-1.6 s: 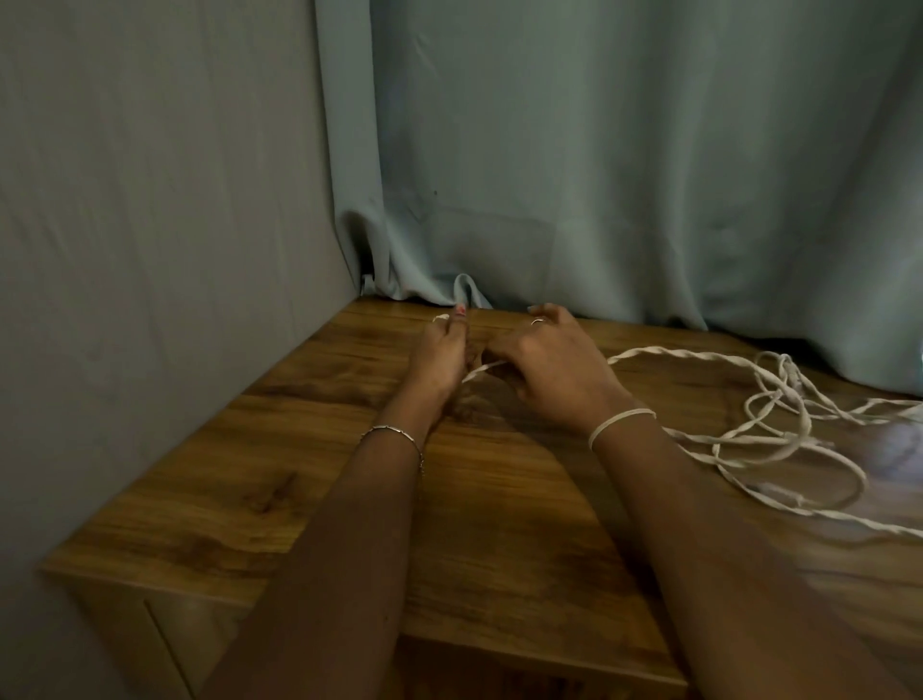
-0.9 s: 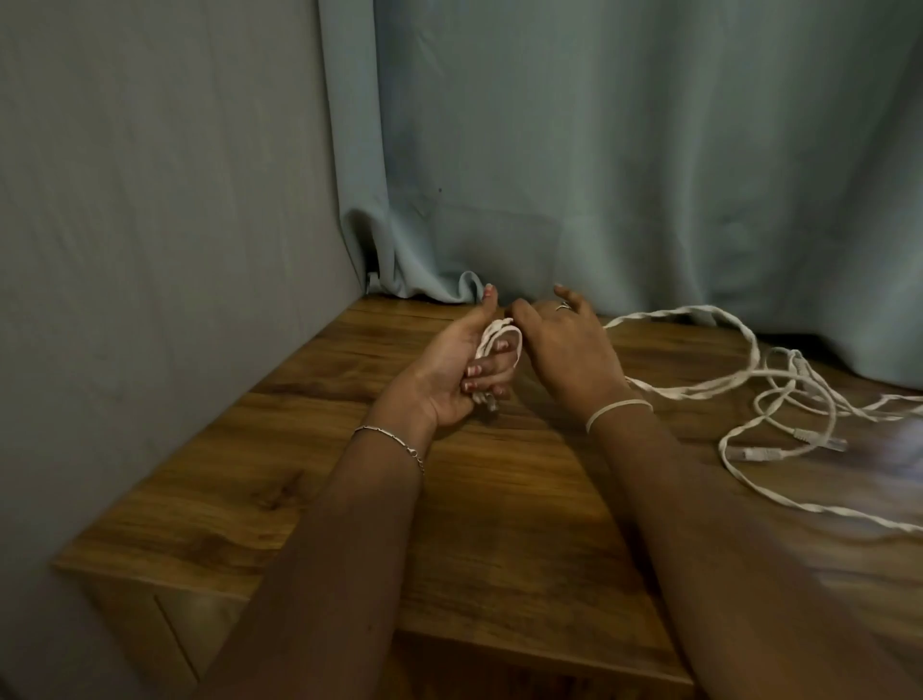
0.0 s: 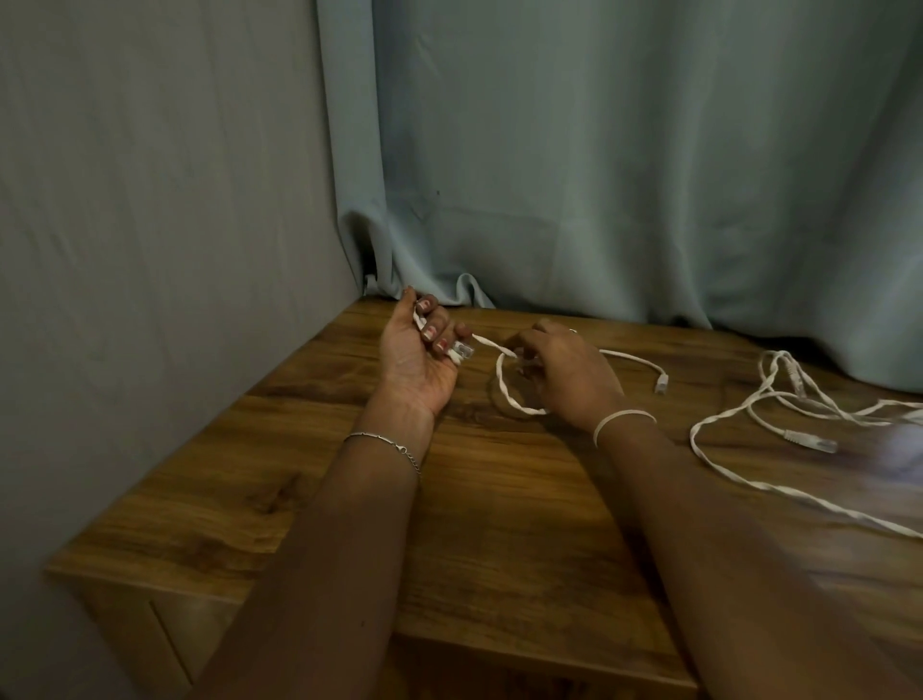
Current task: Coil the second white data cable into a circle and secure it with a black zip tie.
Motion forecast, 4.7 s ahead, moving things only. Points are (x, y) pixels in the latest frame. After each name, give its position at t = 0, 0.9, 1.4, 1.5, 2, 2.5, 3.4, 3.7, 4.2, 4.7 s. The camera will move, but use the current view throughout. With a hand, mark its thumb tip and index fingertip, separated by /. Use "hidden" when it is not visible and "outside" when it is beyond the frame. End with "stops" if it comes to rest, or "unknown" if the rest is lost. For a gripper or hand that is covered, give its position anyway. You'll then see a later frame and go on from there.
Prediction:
white data cable: (500, 354) (495, 332) (490, 381) (484, 387) (499, 378) (521, 371) (496, 337) (492, 335) (516, 328) (523, 347)
left hand: (413, 285)/(429, 309) (482, 300)/(480, 335) (423, 281)/(445, 309) (422, 283)/(443, 311) (474, 313)/(482, 348) (530, 334)/(533, 400) (471, 301)/(475, 334) (462, 301)/(466, 330) (448, 317)/(445, 337) (456, 308)/(454, 333)
right hand: (520, 369)/(506, 339) (509, 339)/(490, 314) (481, 384)/(476, 381) (473, 388)/(473, 384) (504, 365)/(490, 355) (544, 354)/(527, 346) (523, 378)/(529, 315) (523, 389)/(537, 318) (605, 335)/(602, 299) (595, 301)/(582, 289)

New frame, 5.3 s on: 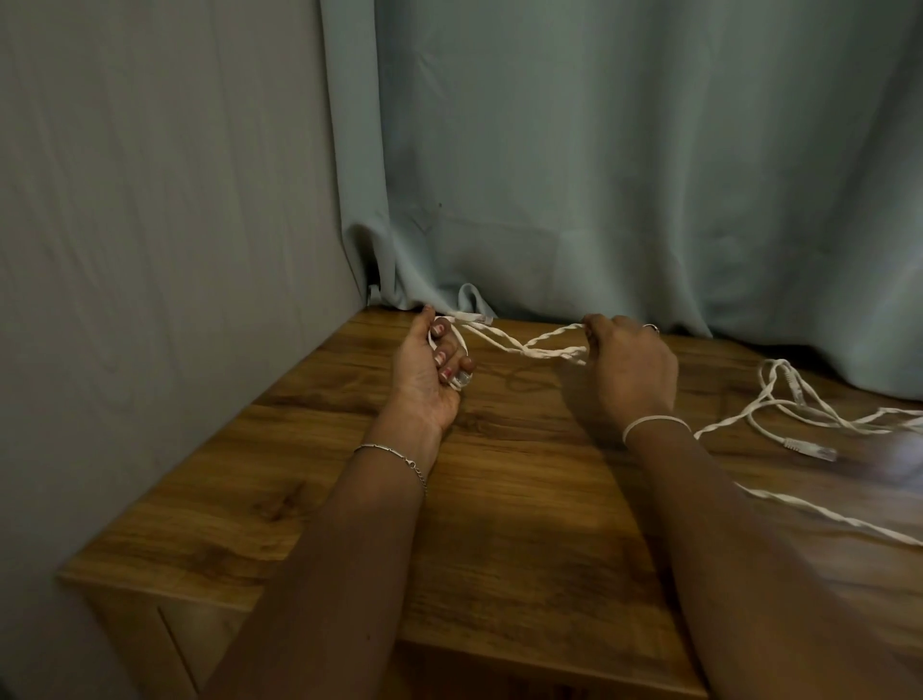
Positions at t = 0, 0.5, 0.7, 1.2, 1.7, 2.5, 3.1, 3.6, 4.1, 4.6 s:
white data cable: (516, 348) (525, 341) (530, 339) (525, 357) (521, 365) (519, 359) (522, 366) (519, 379) (527, 349) (531, 330)
left hand: (433, 305)/(443, 332) (436, 334)/(439, 351) (439, 338)/(443, 353) (430, 312)/(440, 335) (448, 303)/(449, 335) (435, 314)/(432, 342) (457, 321)/(454, 345) (455, 325)/(446, 350) (435, 326)/(432, 349) (437, 328)/(433, 352)
right hand: (605, 333)/(595, 324) (613, 314)/(607, 322) (624, 313)/(616, 319) (599, 306)/(588, 318) (581, 325)/(576, 330) (553, 363)/(563, 332) (545, 388)/(581, 289) (540, 411)/(557, 376) (553, 371)/(544, 347) (573, 323)/(536, 344)

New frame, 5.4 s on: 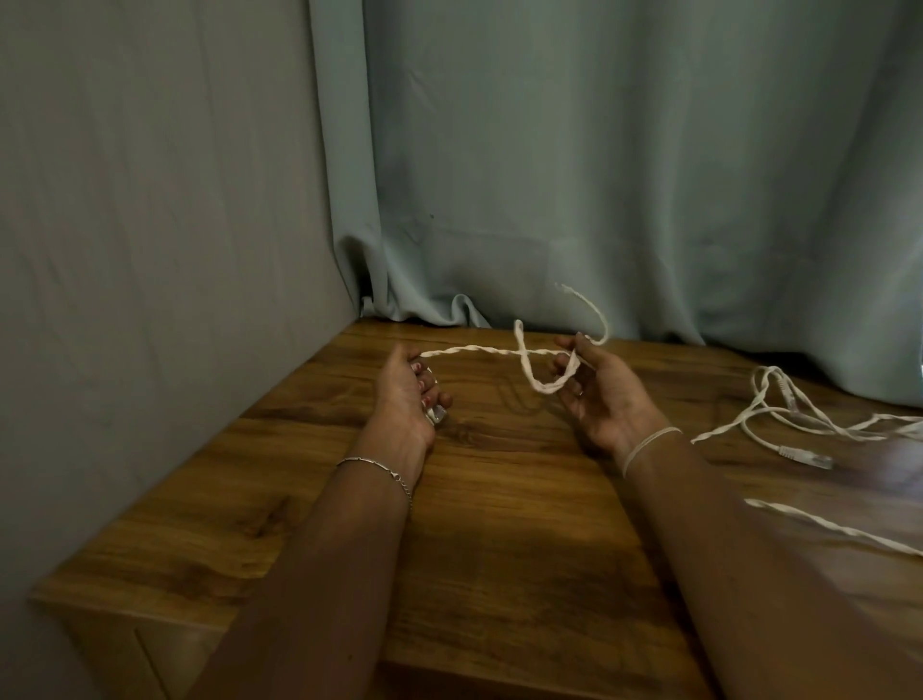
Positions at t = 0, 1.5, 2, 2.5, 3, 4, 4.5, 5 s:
white data cable: (521, 354) (529, 361) (526, 368) (524, 377) (512, 377) (509, 362) (489, 367) (508, 384)
left hand: (423, 351)/(418, 367) (454, 347)/(447, 366) (452, 344)/(447, 362) (470, 345)/(464, 367) (457, 346)/(452, 366) (523, 373)/(506, 367) (466, 346)/(458, 349) (464, 347)/(482, 359)
right hand: (570, 340)/(551, 343) (576, 350)/(608, 340) (577, 348)/(590, 343) (573, 341)/(568, 349) (570, 352)/(554, 359) (561, 349)/(550, 350) (543, 368)/(561, 354) (573, 374)/(580, 347)

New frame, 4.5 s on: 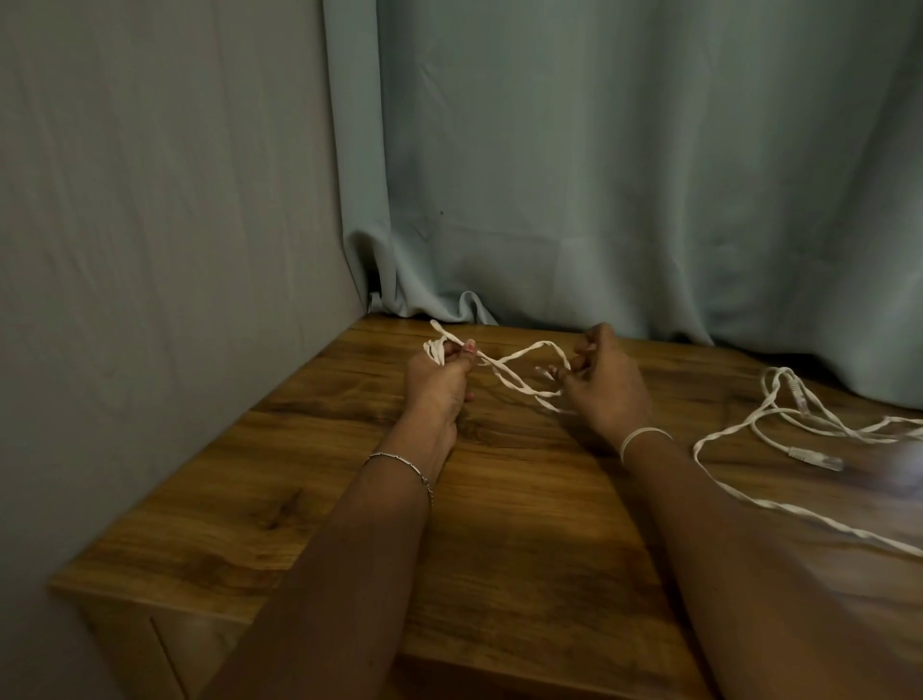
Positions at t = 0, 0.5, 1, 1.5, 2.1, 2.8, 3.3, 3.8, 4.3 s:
white data cable: (499, 364) (518, 381) (524, 362) (502, 365) (496, 355) (472, 354) (508, 369) (477, 381) (458, 328)
left hand: (476, 343)/(469, 345) (475, 343)/(493, 356) (490, 350)/(509, 367) (504, 354)/(521, 378) (515, 342)/(504, 356) (489, 334)/(506, 355) (497, 332)/(492, 368) (452, 300)/(470, 334) (471, 310)/(486, 333)
right hand: (553, 365)/(572, 352) (583, 372)/(589, 345) (575, 363)/(597, 338) (564, 357)/(587, 342) (561, 331)/(612, 323) (464, 300)/(457, 291) (512, 385)/(504, 357) (477, 425)/(504, 426) (500, 380)/(489, 362)

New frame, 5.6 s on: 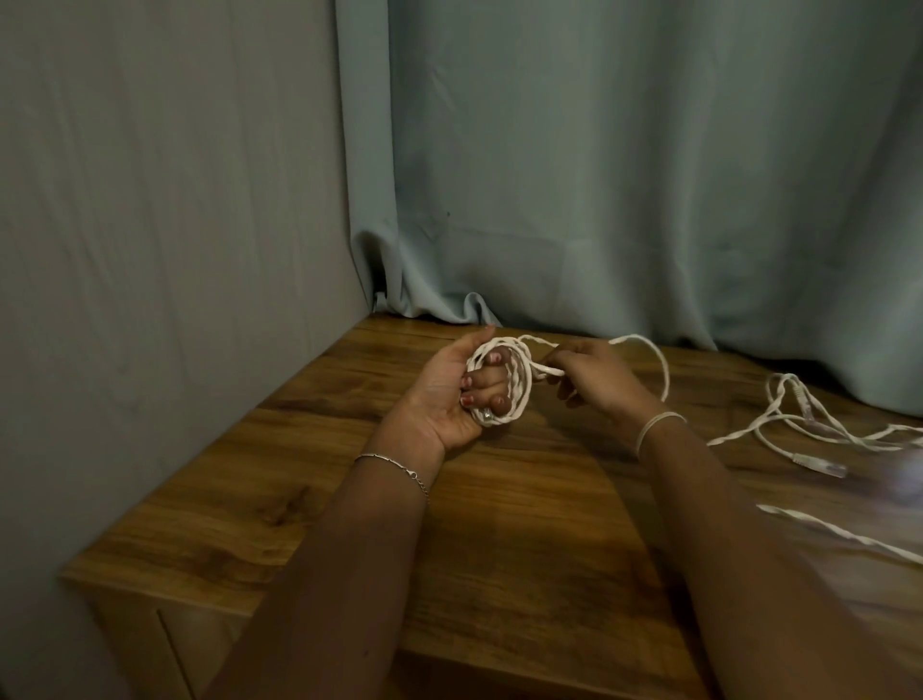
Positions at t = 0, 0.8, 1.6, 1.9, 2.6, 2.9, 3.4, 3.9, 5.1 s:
white data cable: (508, 375) (483, 375) (467, 369) (464, 330) (519, 360) (529, 384) (504, 360) (465, 366) (546, 383)
left hand: (497, 326)/(494, 361) (458, 330)/(453, 353) (446, 307)/(461, 323) (488, 316)/(491, 341) (520, 315)/(534, 367) (552, 347)/(549, 392) (485, 305)/(503, 325) (451, 313)/(469, 330) (566, 355)/(543, 394)
right hand: (551, 358)/(538, 374) (562, 354)/(547, 351) (502, 406)/(492, 390) (524, 386)/(524, 365) (567, 329)/(548, 327) (582, 332)/(557, 321) (513, 390)/(497, 376) (496, 413)/(481, 406) (559, 352)/(561, 341)

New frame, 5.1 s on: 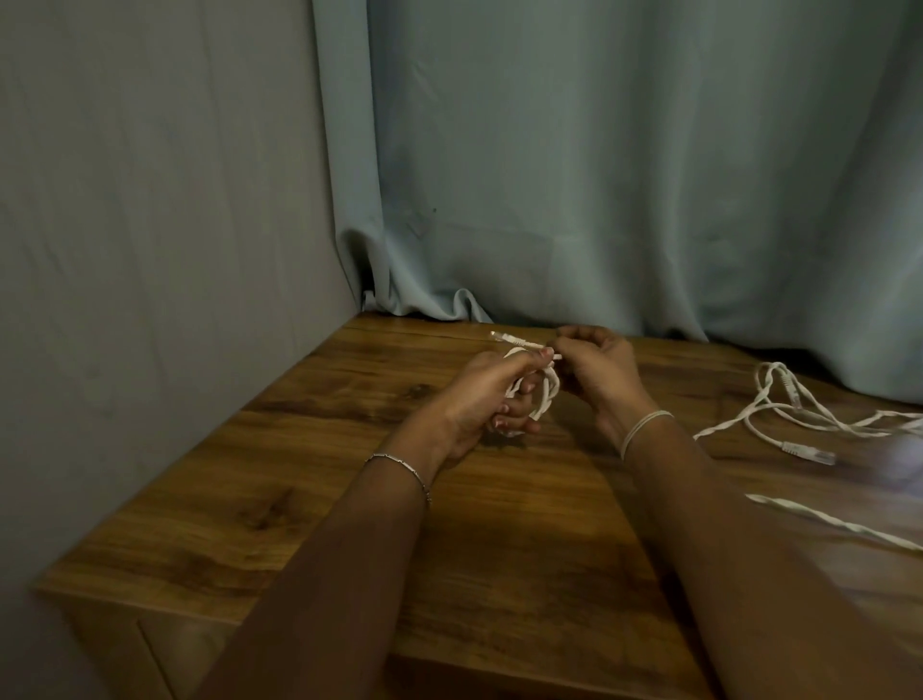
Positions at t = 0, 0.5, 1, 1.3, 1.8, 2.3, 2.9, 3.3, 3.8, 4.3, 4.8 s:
white data cable: (534, 378) (485, 352) (441, 359) (430, 355) (431, 354) (439, 352) (445, 359) (459, 375) (473, 386) (481, 374) (521, 351)
left hand: (552, 350)/(530, 389) (461, 299)/(467, 338) (407, 307)/(427, 325) (394, 308)/(415, 324) (409, 310)/(423, 321) (429, 312)/(470, 321) (450, 320)/(482, 332) (432, 305)/(491, 350) (458, 337)/(499, 365) (474, 328)/(495, 357) (502, 339)/(522, 338)
right hand: (547, 346)/(548, 335) (509, 365)/(501, 361) (466, 395)/(463, 377) (450, 398)/(449, 382) (448, 439)/(436, 393) (458, 394)/(453, 364) (456, 402)/(435, 350) (451, 412)/(437, 342) (449, 424)/(448, 365) (462, 407)/(459, 364) (508, 347)/(515, 329)

